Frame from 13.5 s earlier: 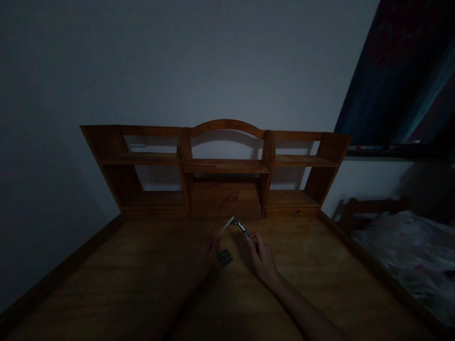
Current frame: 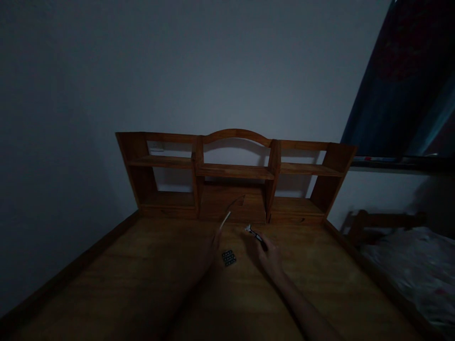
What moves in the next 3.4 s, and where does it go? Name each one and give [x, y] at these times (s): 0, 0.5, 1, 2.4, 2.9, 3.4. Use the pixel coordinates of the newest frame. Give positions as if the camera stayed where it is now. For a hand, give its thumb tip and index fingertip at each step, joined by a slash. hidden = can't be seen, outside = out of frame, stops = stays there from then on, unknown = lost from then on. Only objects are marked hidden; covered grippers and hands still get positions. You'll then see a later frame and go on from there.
right hand: [259, 243]/[254, 235] [257, 244]/[253, 239] [257, 242]/[253, 241] [256, 242]/[253, 241] [255, 243]/[252, 244] [254, 242]/[252, 245]

